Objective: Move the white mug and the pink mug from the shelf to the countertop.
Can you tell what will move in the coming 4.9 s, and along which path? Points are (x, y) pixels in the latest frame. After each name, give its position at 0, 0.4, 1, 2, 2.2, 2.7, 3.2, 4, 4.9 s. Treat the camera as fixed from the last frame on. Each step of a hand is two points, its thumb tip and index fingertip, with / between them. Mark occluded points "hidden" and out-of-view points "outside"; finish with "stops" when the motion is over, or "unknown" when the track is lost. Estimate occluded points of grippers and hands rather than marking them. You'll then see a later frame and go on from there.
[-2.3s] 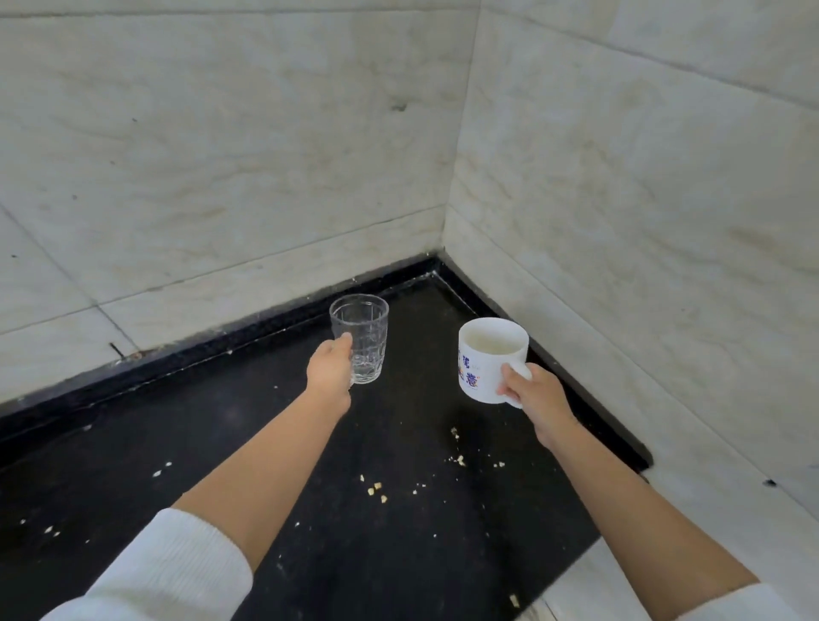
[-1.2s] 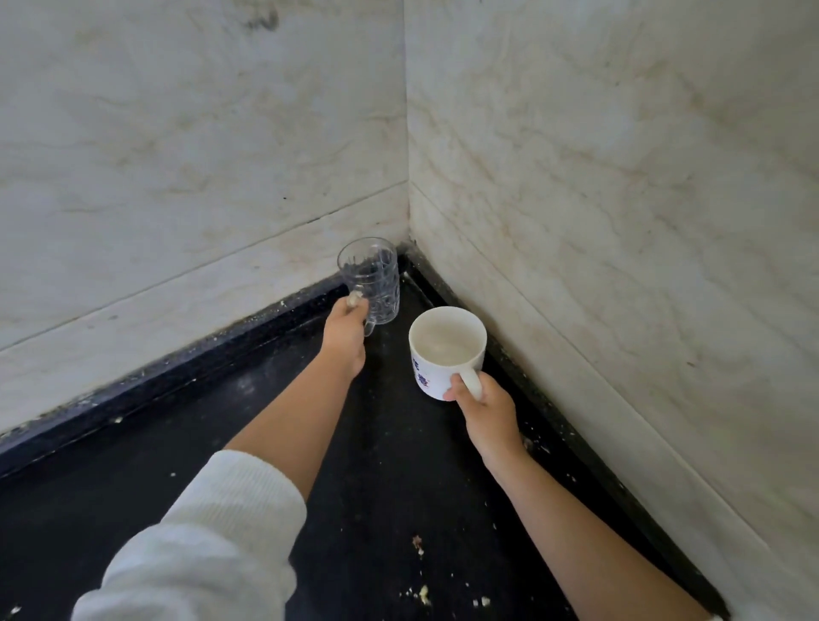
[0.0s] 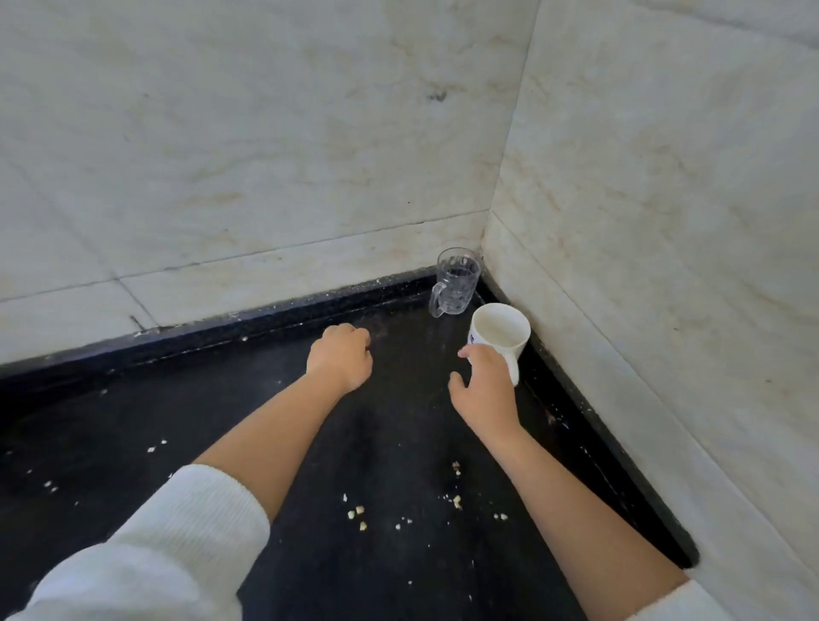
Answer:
left hand: (361, 346)/(361, 343) outside unknown
right hand: (453, 374)/(457, 355) (134, 590)/(116, 537) unknown

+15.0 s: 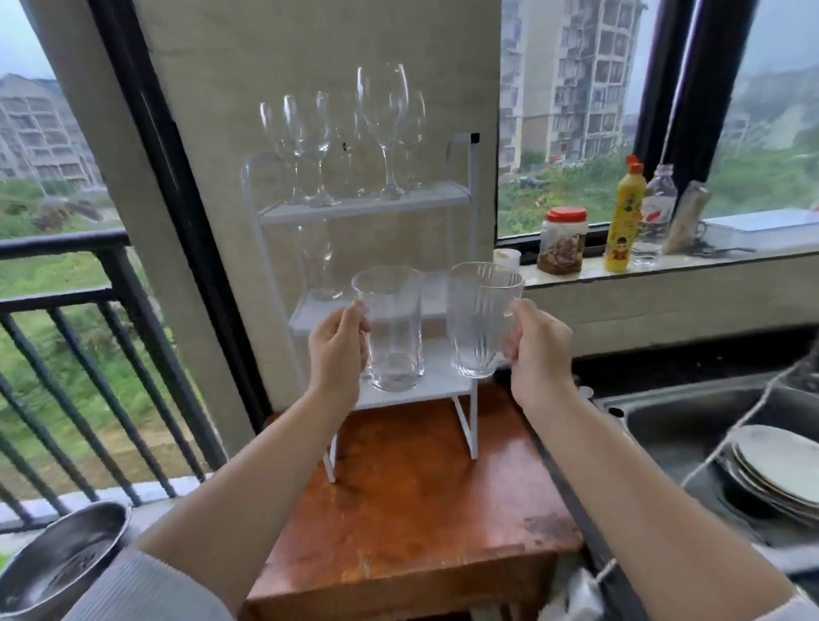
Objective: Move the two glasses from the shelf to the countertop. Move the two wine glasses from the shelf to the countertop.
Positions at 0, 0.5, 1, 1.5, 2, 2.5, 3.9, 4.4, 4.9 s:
tall smooth glass mug: (390, 328) outside hidden hidden hidden hidden hidden hidden hidden
tall ribbed glass mug: (481, 319) outside hidden hidden hidden hidden hidden hidden hidden
left hand: (357, 304)/(359, 330) outside unknown
right hand: (505, 303)/(532, 331) outside unknown

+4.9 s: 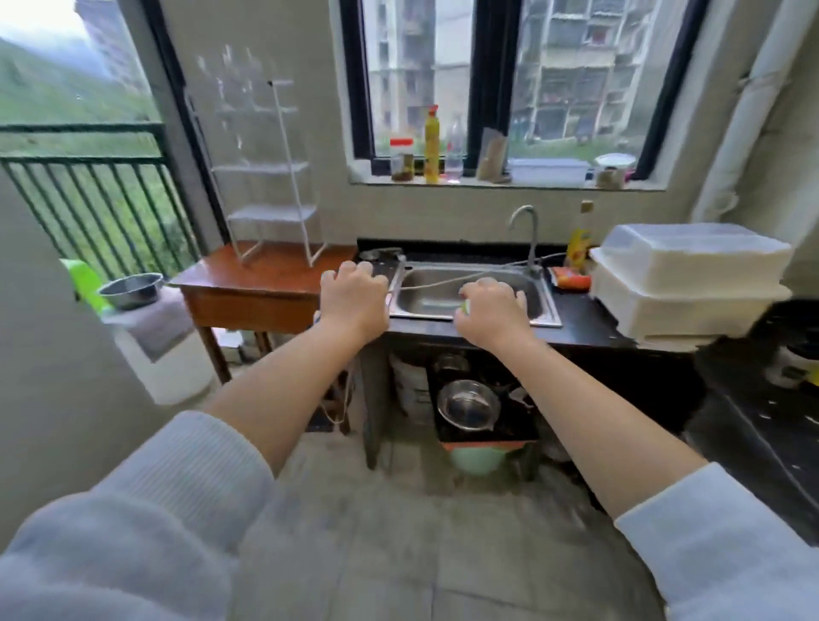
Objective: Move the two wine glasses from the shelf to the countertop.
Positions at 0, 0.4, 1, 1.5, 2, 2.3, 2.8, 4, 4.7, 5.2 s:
small wine glass: (237, 138) (237, 138) (237, 138) (237, 138) (237, 138) (225, 147) (222, 148) (256, 160) (551, 263) outside
large wine glass: (244, 74) (244, 74) (244, 74) (244, 74) (244, 74) (244, 74) (239, 76) (290, 156) (564, 298) outside
left hand: (378, 297)/(373, 285) (225, 260)/(225, 252) (185, 178)/(184, 179) (190, 140)/(192, 138) (215, 149)/(213, 150) (228, 153)/(223, 153) (226, 154)/(221, 151) (255, 171)/(241, 164) (539, 296)/(509, 272) outside
right hand: (461, 308)/(464, 295) (310, 243)/(316, 237) (249, 168)/(254, 163) (215, 97)/(220, 93) (233, 100)/(244, 97) (236, 96)/(234, 97) (234, 101)/(230, 98) (279, 163)/(270, 168) (571, 312)/(539, 321) outside

